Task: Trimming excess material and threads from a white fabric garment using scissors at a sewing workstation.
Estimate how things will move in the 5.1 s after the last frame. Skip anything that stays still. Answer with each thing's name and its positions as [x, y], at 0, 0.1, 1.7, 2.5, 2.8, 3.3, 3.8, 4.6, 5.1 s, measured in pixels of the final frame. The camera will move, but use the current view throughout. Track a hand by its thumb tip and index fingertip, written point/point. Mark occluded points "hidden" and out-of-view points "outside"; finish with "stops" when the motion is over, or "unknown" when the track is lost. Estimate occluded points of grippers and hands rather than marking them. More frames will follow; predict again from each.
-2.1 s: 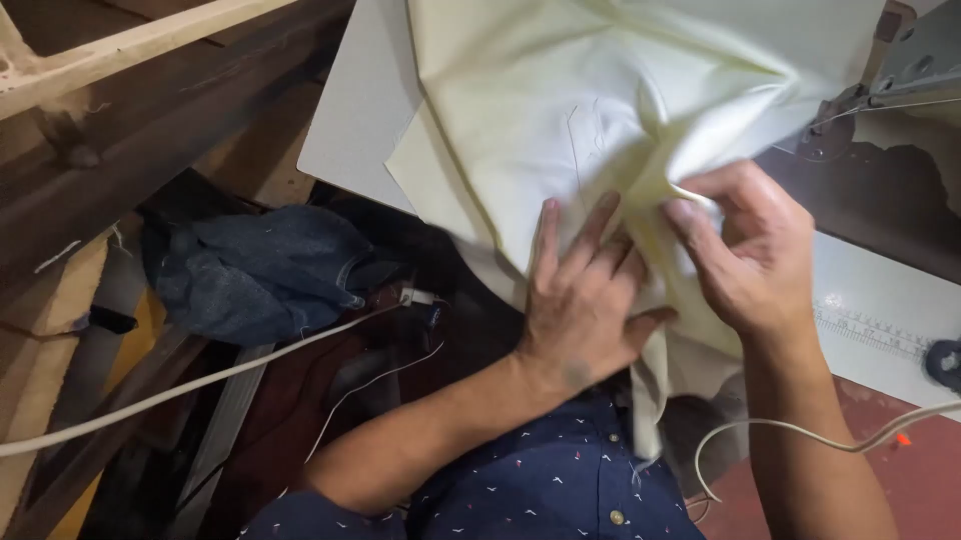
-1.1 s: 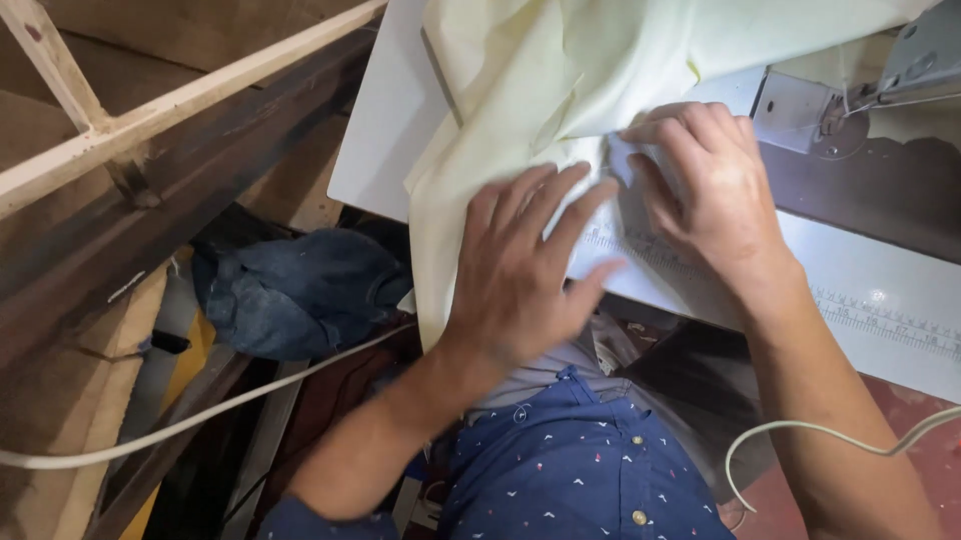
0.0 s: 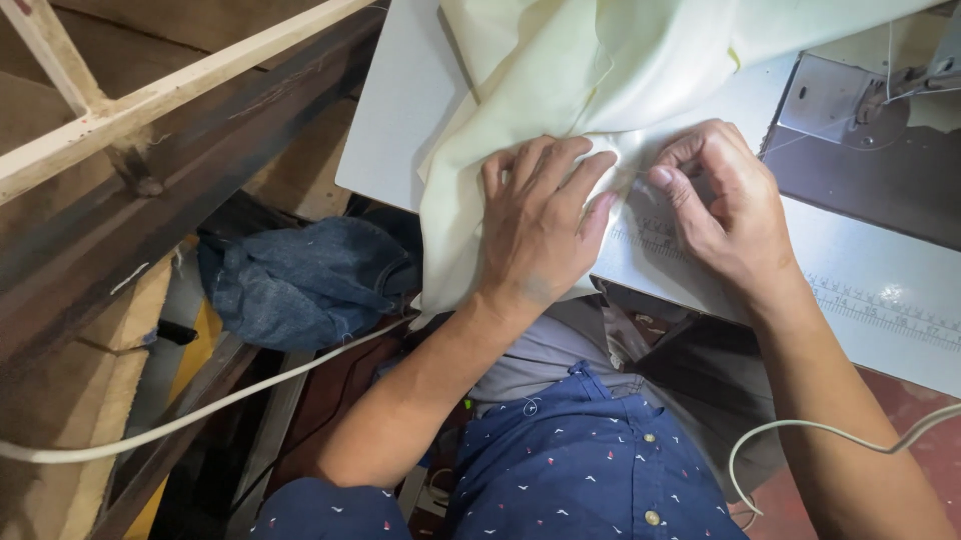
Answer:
white fabric garment: [568, 90] [570, 89] [579, 82] [564, 82] [570, 86] [653, 79] [733, 167] [603, 115] [624, 132]
large dark tailor's scissors: hidden hidden hidden [731, 207] [752, 187] outside stops
left hand: [609, 195]/[609, 161] [611, 196]/[613, 159] [593, 155]/[587, 164] [593, 151]/[581, 163] [539, 143]/[505, 119] [653, 162]/[630, 107] [564, 134]/[603, 53] [594, 235]/[572, 222] [638, 182]/[605, 110]

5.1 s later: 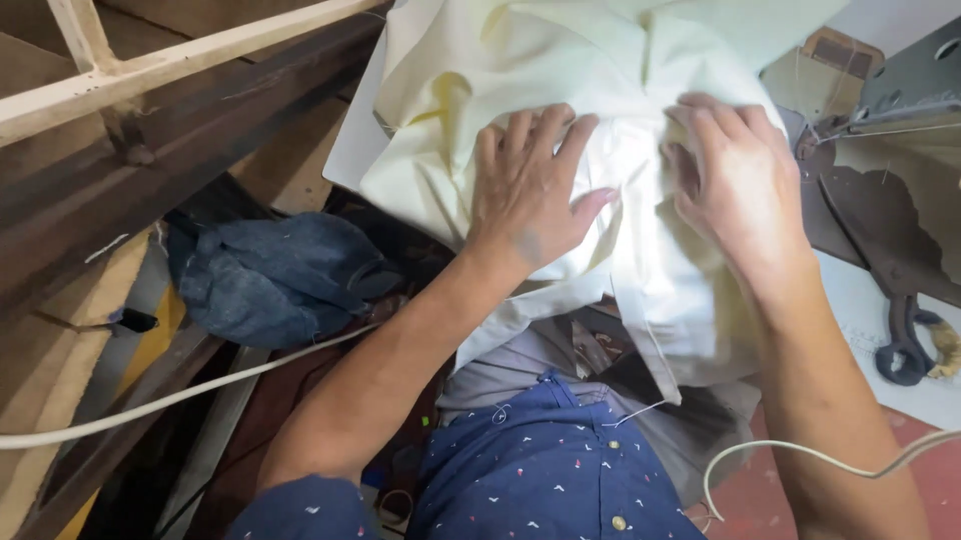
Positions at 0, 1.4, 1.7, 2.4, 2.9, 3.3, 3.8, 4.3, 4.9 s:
left hand: [610, 196]/[586, 128] [612, 202]/[602, 113] [614, 201]/[601, 113] [609, 211]/[595, 118] [611, 216]/[595, 117] [609, 215]/[596, 147] [608, 219]/[588, 176] [608, 216]/[593, 164] [608, 214]/[594, 164]
right hand: [675, 155]/[672, 118] [648, 144]/[641, 142] [662, 151]/[669, 145] [661, 134]/[656, 132] [658, 139]/[674, 143] [629, 137]/[647, 140] [619, 129]/[639, 142] [635, 135]/[649, 136] [654, 120]/[649, 127]

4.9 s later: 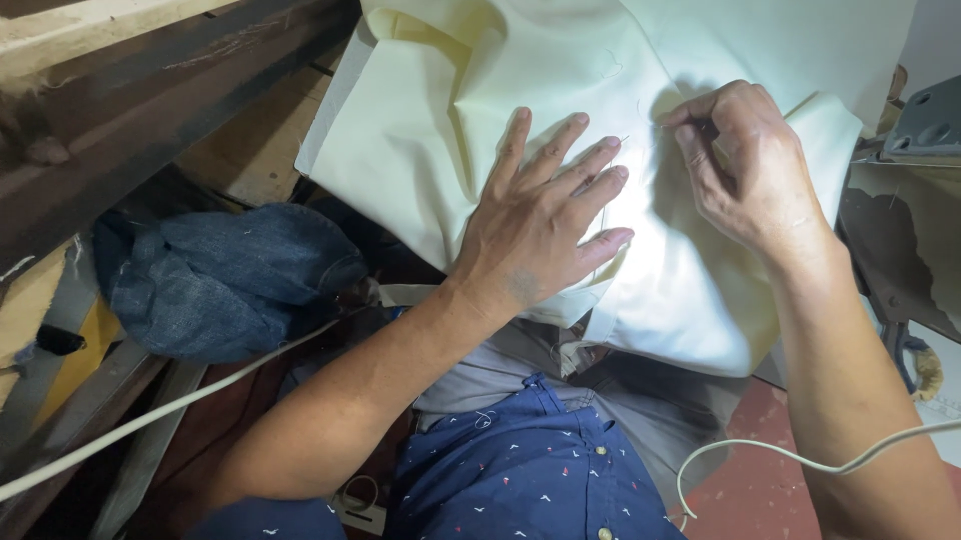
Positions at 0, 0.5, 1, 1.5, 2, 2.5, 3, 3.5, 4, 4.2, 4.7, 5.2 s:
white fabric garment: [623, 150] [627, 151] [621, 150] [621, 146] [591, 163] [611, 154] [597, 173] [597, 167] [611, 170] [604, 160] [600, 157] [592, 155]
left hand: [626, 231]/[616, 176] [626, 229]/[616, 176] [630, 205]/[623, 98] [634, 190]/[638, 61] [613, 305]/[597, 270] [614, 237]/[624, 121] [615, 235]/[627, 116] [617, 232]/[626, 109] [641, 157]/[663, 44] [630, 200]/[651, 79] [619, 203]/[648, 78] [624, 212]/[646, 82]
right hand: [683, 129]/[676, 135] [696, 117]/[704, 127] [670, 152]/[691, 105] [659, 151]/[655, 128] [666, 122]/[659, 103] [627, 179]/[639, 156] [649, 172]/[642, 180] [643, 170]/[641, 171] [705, 128]/[705, 130] [651, 155]/[667, 154] [639, 145]/[644, 147] [676, 202]/[699, 204]

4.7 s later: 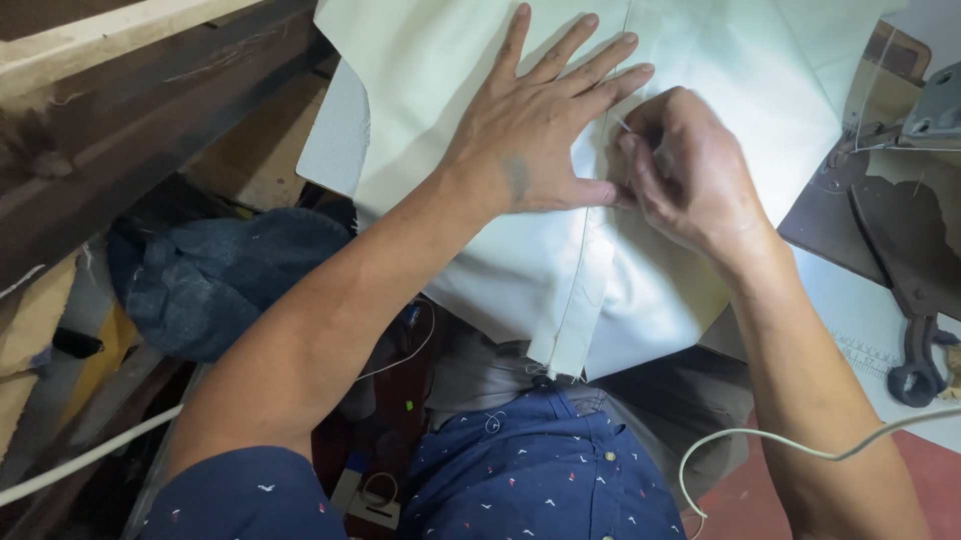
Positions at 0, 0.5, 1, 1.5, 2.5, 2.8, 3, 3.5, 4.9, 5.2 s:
white fabric garment: [601, 150] [592, 148] [608, 139] [619, 120] [598, 156] [603, 153] [602, 160] [606, 159] [618, 137] [611, 132]
left hand: [622, 196]/[648, 68] [627, 206]/[646, 72] [637, 210]/[653, 66] [631, 151]/[649, 68] [615, 239]/[627, 109] [616, 240]/[628, 111] [617, 236]/[631, 110] [619, 238]/[632, 107] [629, 201]/[646, 92] [620, 240]/[638, 118]
right hand: [641, 136]/[646, 139] [681, 194]/[705, 195] [650, 153]/[660, 149] [681, 202]/[689, 197] [658, 189]/[672, 188] [667, 187]/[671, 196] [640, 189]/[638, 199] [637, 187]/[656, 189] [693, 257]/[696, 268] [628, 192]/[641, 195]

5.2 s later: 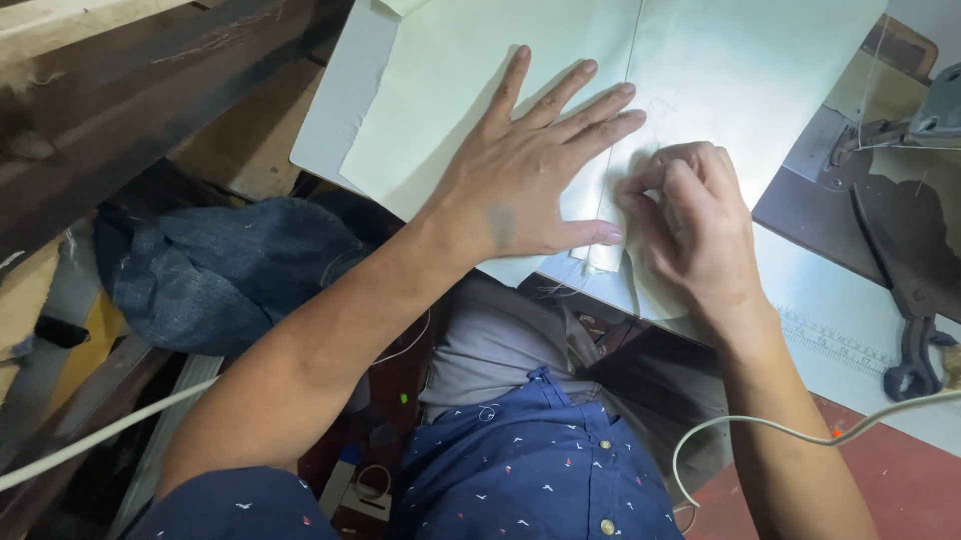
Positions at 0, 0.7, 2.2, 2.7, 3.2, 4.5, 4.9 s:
white fabric garment: [616, 127] [606, 145] [591, 160] [605, 161] [627, 158] [622, 147] [592, 148]
left hand: [622, 238]/[643, 114] [619, 239]/[640, 112] [614, 200]/[632, 113] [589, 196]/[594, 106] [639, 92]/[655, 9] outside [543, 4]/outside
right hand: [631, 189]/[645, 192] [658, 202]/[672, 204] [772, 236]/[775, 238] [688, 290]/[706, 244] [687, 183]/[734, 118] [661, 270]/[675, 202] [647, 222]/[637, 144]

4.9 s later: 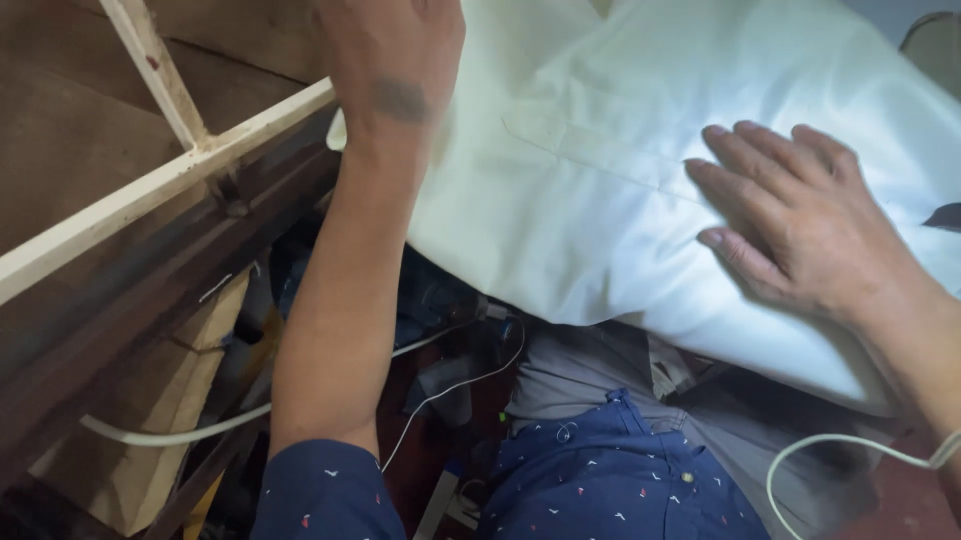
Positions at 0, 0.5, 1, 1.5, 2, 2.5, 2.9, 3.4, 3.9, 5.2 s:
white fabric garment: [646, 172] [745, 166] [746, 188] [780, 189] [624, 126] [612, 148] [627, 152] [620, 146] [613, 143] [591, 151]
large dark tailor's scissors: outside outside outside outside outside outside outside outside outside [854, 396]
left hand: [588, 57]/[576, 29] [921, 279]/[949, 293] [876, 363]/[906, 398] [788, 59]/outside [639, 137]/[645, 58] [743, 208]/[778, 166] [762, 236]/[787, 212] [803, 213]/[852, 176] [798, 237]/[851, 168] [803, 242]/[852, 169]
right hand: [710, 239]/[695, 164] [663, 196]/[664, 184] [623, 206]/[638, 194] [613, 224]/[643, 209] [629, 236]/[632, 149] [907, 291]/[933, 247] outside outside [856, 366]/[863, 334] [836, 498]/[838, 468]

